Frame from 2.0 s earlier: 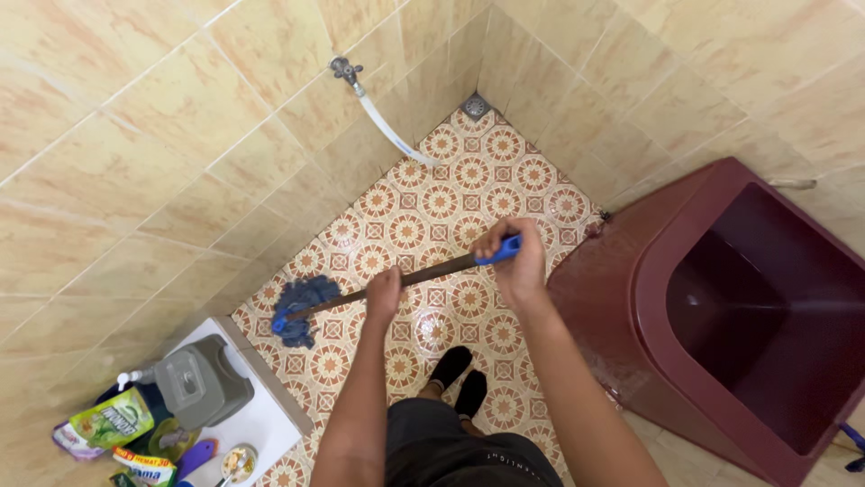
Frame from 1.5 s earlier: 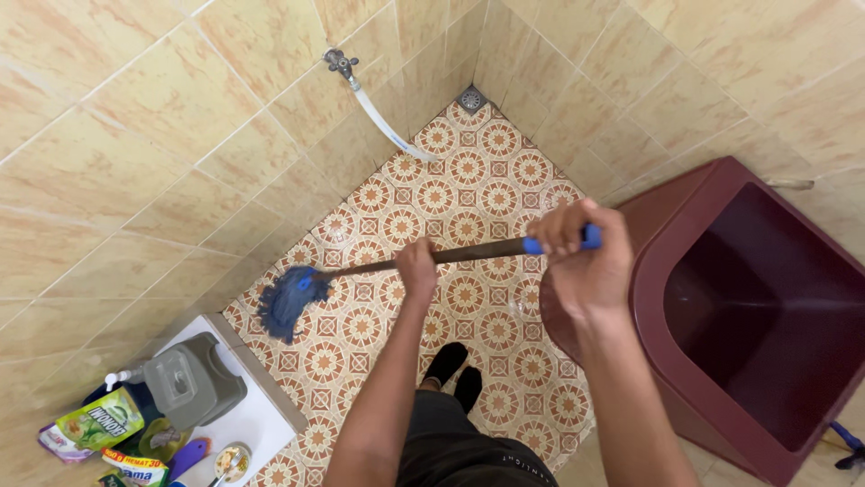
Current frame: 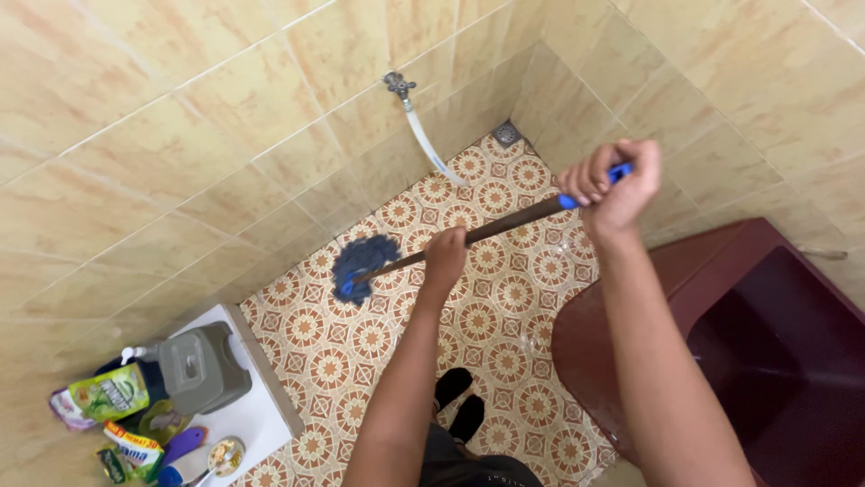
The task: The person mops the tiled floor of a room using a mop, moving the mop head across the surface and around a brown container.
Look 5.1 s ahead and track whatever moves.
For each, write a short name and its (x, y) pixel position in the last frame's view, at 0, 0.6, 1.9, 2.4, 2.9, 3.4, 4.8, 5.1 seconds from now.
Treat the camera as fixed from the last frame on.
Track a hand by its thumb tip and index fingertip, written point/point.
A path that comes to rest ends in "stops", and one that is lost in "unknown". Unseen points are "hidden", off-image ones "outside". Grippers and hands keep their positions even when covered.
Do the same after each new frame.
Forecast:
blue mop with wooden handle: (414, 258) (344, 301) (506, 218) (441, 271) (347, 324) (393, 273) (440, 322) (373, 367)
left hand: (462, 234)/(466, 241) (389, 259)/(396, 273) (549, 216)/(541, 243) (493, 247)/(491, 272) (374, 280)/(394, 304) (429, 242)/(442, 269) (488, 293)/(489, 322) (411, 326)/(422, 347)
right hand: (628, 134)/(612, 182) (482, 177)/(488, 218) (708, 214)/(675, 259) (671, 188)/(649, 230) (493, 230)/(485, 263) (589, 250)/(581, 291) (696, 292)/(660, 334) (556, 294)/(542, 328)

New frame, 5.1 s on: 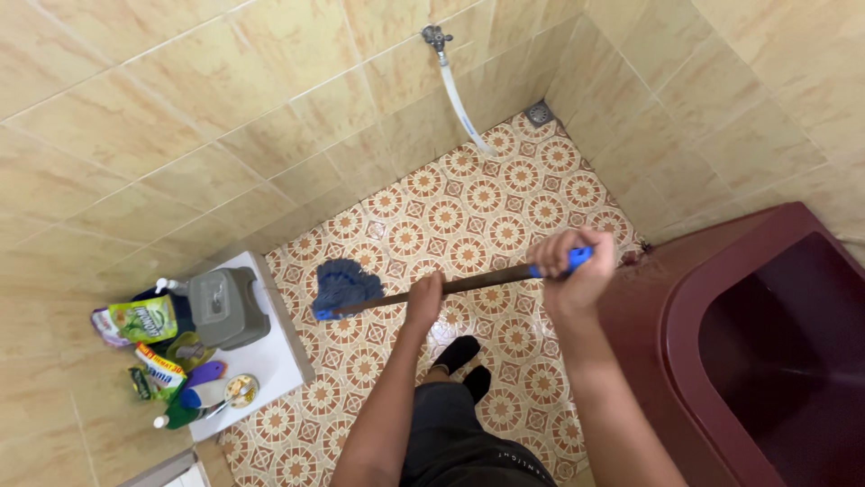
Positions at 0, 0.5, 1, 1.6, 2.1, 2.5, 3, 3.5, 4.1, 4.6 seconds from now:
blue mop with wooden handle: (397, 299) (436, 294) (555, 241) (555, 259) (447, 297) (354, 321) (404, 305) (520, 285) (521, 307) (420, 307)
left hand: (434, 274)/(442, 296) (469, 277)/(480, 292) (561, 252)/(569, 272) (598, 259)/(595, 282) (503, 277)/(504, 293) (406, 296)/(412, 308) (457, 277)/(475, 287) (558, 274)/(573, 294) (586, 300)/(589, 321) (491, 283)/(483, 319)
right hand: (587, 230)/(569, 260) (658, 268)/(652, 313) (637, 332)/(629, 370) (844, 323)/(790, 365) (713, 258)/(690, 303) (524, 256)/(525, 292) (626, 252)/(625, 303) (692, 345)/(697, 397) (820, 459)/(814, 448) (680, 382)/(667, 380)

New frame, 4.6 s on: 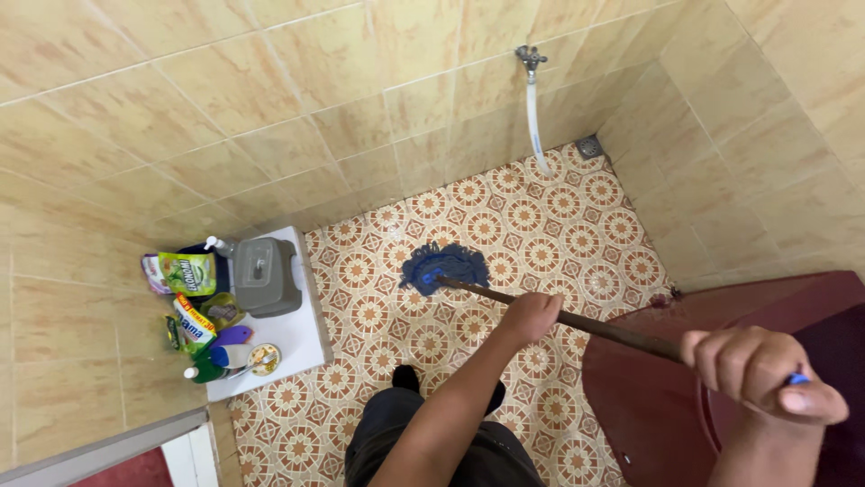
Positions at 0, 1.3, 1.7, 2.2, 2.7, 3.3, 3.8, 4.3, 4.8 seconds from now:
blue mop with wooden handle: (500, 298) (394, 252) (495, 216) (565, 216) (485, 264) (383, 301) (456, 283) (561, 253) (563, 269)
left hand: (558, 290)/(543, 322) (431, 247)/(452, 261) (513, 225)/(538, 242) (577, 238)/(575, 256) (525, 262)/(527, 278) (428, 288)/(432, 300) (495, 274)/(512, 293) (574, 272)/(577, 295) (599, 276)/(598, 302)
right hand: (797, 402)/(771, 401) (542, 310)/(548, 338) (624, 333)/(624, 343) (663, 354)/(669, 364) (715, 320)/(713, 333) (563, 285)/(551, 319) (678, 319)/(668, 355) (634, 393)/(655, 402) (829, 414)/(810, 403)

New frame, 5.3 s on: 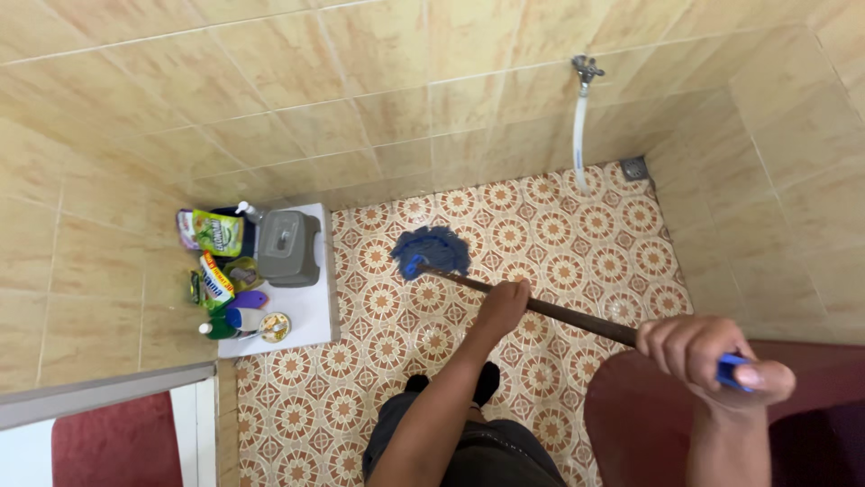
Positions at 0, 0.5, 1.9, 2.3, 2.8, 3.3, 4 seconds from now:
blue mop with wooden handle: (478, 287) (407, 288) (561, 309) (479, 310) (429, 311) (550, 320) (557, 315)
left hand: (525, 279)/(521, 307) (443, 282)/(446, 290) (615, 307)/(595, 339) (534, 293)/(527, 326) (468, 287)/(477, 318) (591, 312)/(586, 333) (605, 311)/(592, 347)
right hand: (748, 381)/(718, 384) (590, 329)/(570, 355) outside (799, 390)/(768, 398) (667, 326)/(640, 362) (792, 429)/(779, 450) (790, 475)/(784, 467)

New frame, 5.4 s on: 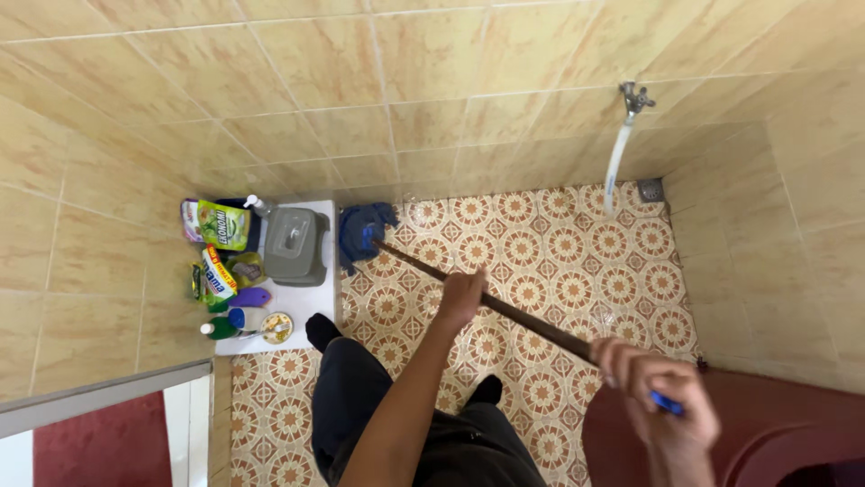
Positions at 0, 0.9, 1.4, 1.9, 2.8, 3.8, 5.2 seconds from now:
blue mop with wooden handle: (435, 273) (621, 347) (555, 335) (453, 301) (555, 321) (503, 301) (559, 312)
left hand: (481, 264)/(481, 295) (641, 353)/(629, 377) (594, 328)/(581, 356) (482, 293)/(484, 314) (593, 318)/(586, 335) (545, 301)/(534, 332) (588, 323)/(585, 344)
right hand: (660, 376)/(647, 401) outside outside (689, 427)/(664, 424) outside outside outside

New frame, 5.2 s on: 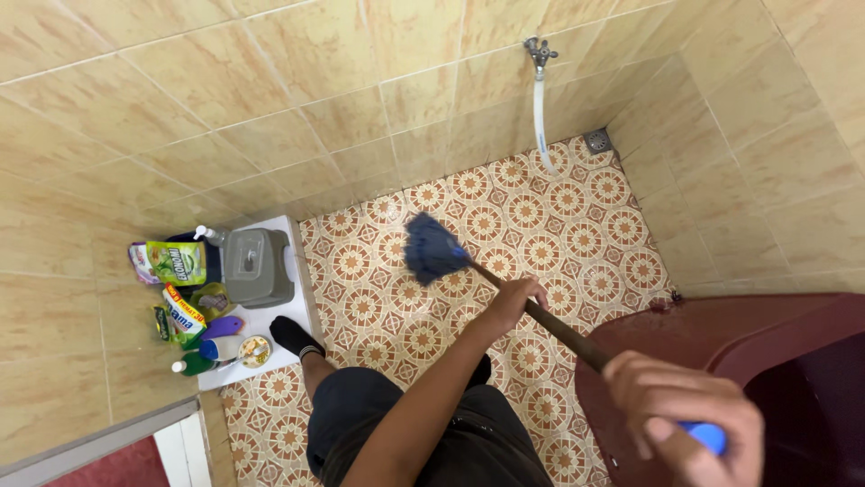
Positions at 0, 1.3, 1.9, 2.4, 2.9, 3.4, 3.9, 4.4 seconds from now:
blue mop with wooden handle: (492, 279) (417, 274) (365, 271) (338, 269) (417, 266) (498, 290) (460, 299) (384, 288)
left hand: (537, 284)/(540, 306) (465, 263)/(472, 291) (415, 262)/(426, 281) (383, 263)/(393, 280) (466, 253)/(471, 285) (532, 293)/(533, 319) (513, 287)/(513, 322) (445, 277)/(447, 306)
right hand: (660, 437)/(658, 443) (613, 325)/(616, 322) (547, 315)/(563, 304) (493, 316)/(496, 310) (666, 334)/(654, 381) (616, 453)/(647, 472) (766, 395)/(757, 416) (615, 374)/(630, 374)

